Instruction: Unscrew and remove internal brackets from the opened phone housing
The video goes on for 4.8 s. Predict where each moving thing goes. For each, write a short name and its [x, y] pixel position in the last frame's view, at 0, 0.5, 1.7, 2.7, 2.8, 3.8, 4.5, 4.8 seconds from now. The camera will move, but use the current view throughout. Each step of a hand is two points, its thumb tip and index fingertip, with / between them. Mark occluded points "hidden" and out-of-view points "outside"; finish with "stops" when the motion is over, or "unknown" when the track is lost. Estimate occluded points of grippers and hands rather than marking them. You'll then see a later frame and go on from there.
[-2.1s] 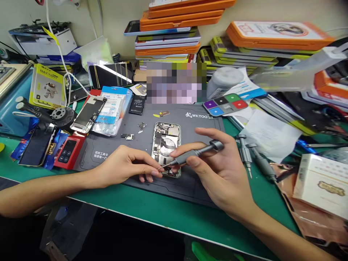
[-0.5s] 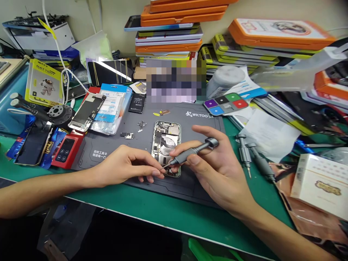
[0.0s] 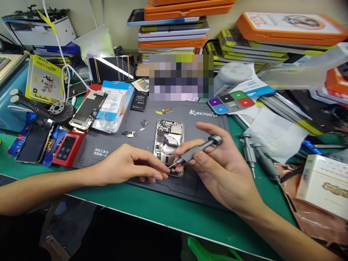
gray precision screwdriver: [195, 152] [202, 153] [180, 171] [178, 158] [178, 155] [239, 150] stops
left hand: [164, 178]/[168, 173] [150, 149]/[153, 147] [147, 149]/[150, 147] [134, 140]/[131, 137] [137, 141]/[133, 138] [140, 147]/[142, 147] [144, 147]/[144, 146] [145, 146]/[143, 146]
right hand: [197, 151]/[198, 127] [191, 155]/[208, 139] [175, 176]/[178, 161] [178, 164]/[176, 148] [182, 160]/[185, 140] [244, 134]/[242, 134] [246, 140]/[244, 149] [263, 131]/[260, 136]

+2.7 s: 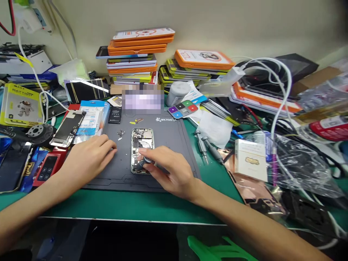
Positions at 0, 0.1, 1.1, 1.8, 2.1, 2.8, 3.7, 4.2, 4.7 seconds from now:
gray precision screwdriver: [146, 160] [145, 158] [195, 147] stops
silver-gray grooved precision screwdriver: [202, 146] [202, 146] [202, 146] [202, 146] [202, 146] [202, 147] [170, 141] [158, 149] [157, 153]
left hand: [115, 151]/[112, 149] [117, 152]/[114, 150] [121, 157]/[123, 157] [124, 156]/[124, 156] [124, 155]/[123, 155] [129, 159]/[126, 157] [131, 157]/[125, 161] [134, 166]/[137, 168] [134, 165]/[138, 165]
right hand: [147, 165]/[139, 153] [150, 162]/[144, 146] [193, 134]/[194, 134] [197, 139]/[199, 145] [205, 131]/[206, 134] [200, 136]/[205, 142] [175, 135]/[176, 122] [162, 150]/[161, 136] [160, 157]/[164, 146]

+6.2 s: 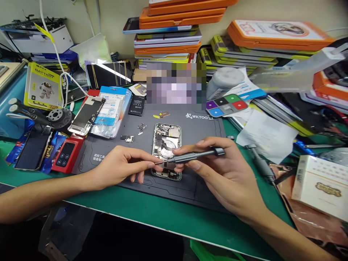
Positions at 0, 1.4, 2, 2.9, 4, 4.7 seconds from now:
silver-gray grooved precision screwdriver: [190, 157] [190, 154] [190, 166] [181, 167] stops
left hand: [155, 163]/[163, 163] [157, 170]/[165, 164] [143, 153]/[139, 151] [141, 151]/[141, 147] [125, 128]/[127, 124] [126, 141]/[131, 132]
right hand: [192, 159]/[199, 148] [195, 155]/[194, 137] [181, 169]/[199, 153] [181, 173]/[186, 154] [189, 167]/[177, 157] [181, 169]/[177, 156]

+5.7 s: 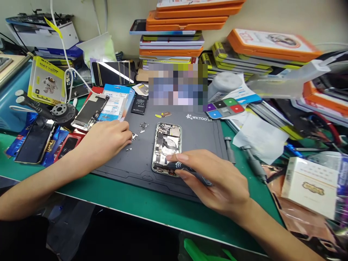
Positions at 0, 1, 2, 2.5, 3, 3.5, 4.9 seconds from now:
silver-gray grooved precision screwdriver: [182, 167] [180, 164] [179, 161] [176, 162] [178, 163] [191, 160] [194, 162]
left hand: [128, 141]/[124, 140] [141, 142]/[137, 149] [157, 167]/[147, 167] [157, 167]/[153, 167] [158, 182]/[150, 178] [160, 186]/[151, 183] [160, 176]/[159, 176]
right hand: [180, 169]/[172, 157] [185, 166]/[177, 152] [184, 164]/[177, 146] [179, 166]/[173, 148] [180, 167]/[175, 151] [185, 167]/[203, 144] [189, 171]/[207, 147]

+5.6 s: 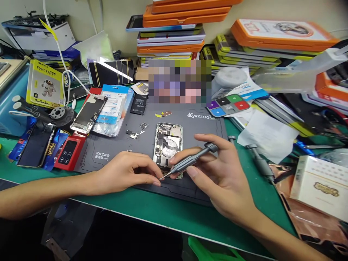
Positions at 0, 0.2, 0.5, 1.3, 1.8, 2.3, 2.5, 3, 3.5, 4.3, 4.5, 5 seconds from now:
silver-gray grooved precision screwdriver: [189, 161] [189, 160] [193, 158] [187, 147] [174, 155] [168, 156] [167, 156] [164, 157] stops
left hand: [162, 184]/[163, 182] [162, 184]/[163, 182] [162, 183]/[162, 181] [147, 181]/[133, 180] [148, 181]/[135, 184] [149, 182]/[135, 184] [149, 182]/[135, 184] [149, 181]/[135, 184] [150, 181]/[135, 185] [148, 180]/[137, 186] [149, 180]/[137, 186] [152, 181]/[139, 188]
right hand: [189, 166]/[196, 140] [189, 166]/[195, 139] [197, 159]/[200, 132] [186, 153]/[206, 135] [171, 161]/[183, 141] [167, 163]/[171, 144] [166, 163]/[169, 145] [175, 161]/[168, 145] [179, 158]/[168, 145] [178, 161]/[161, 149] [173, 162]/[160, 150] [172, 161]/[161, 148]

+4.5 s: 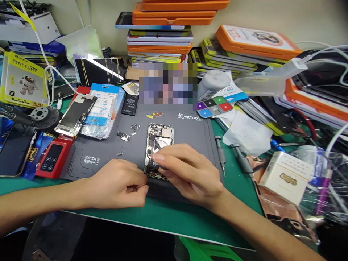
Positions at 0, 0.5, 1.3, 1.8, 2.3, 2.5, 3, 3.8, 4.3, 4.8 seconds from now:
silver-gray grooved precision screwdriver: [156, 165] [157, 164] [156, 166] [156, 166] [157, 166] [157, 166] [199, 135] [188, 136] stops
left hand: [141, 185]/[129, 192] [145, 186]/[131, 194] [150, 191]/[135, 198] [150, 193]/[136, 198] [151, 192]/[137, 197] [151, 193]/[136, 198] [150, 201]/[132, 201] [118, 146]/[118, 141] [118, 130]/[118, 129] [119, 157]/[119, 156]
right hand: [166, 166]/[152, 156] [164, 164]/[153, 154] [163, 169]/[154, 157] [162, 169]/[154, 158] [162, 168]/[155, 157] [163, 168]/[155, 155] [199, 133]/[203, 106] [184, 135]/[181, 123] stops

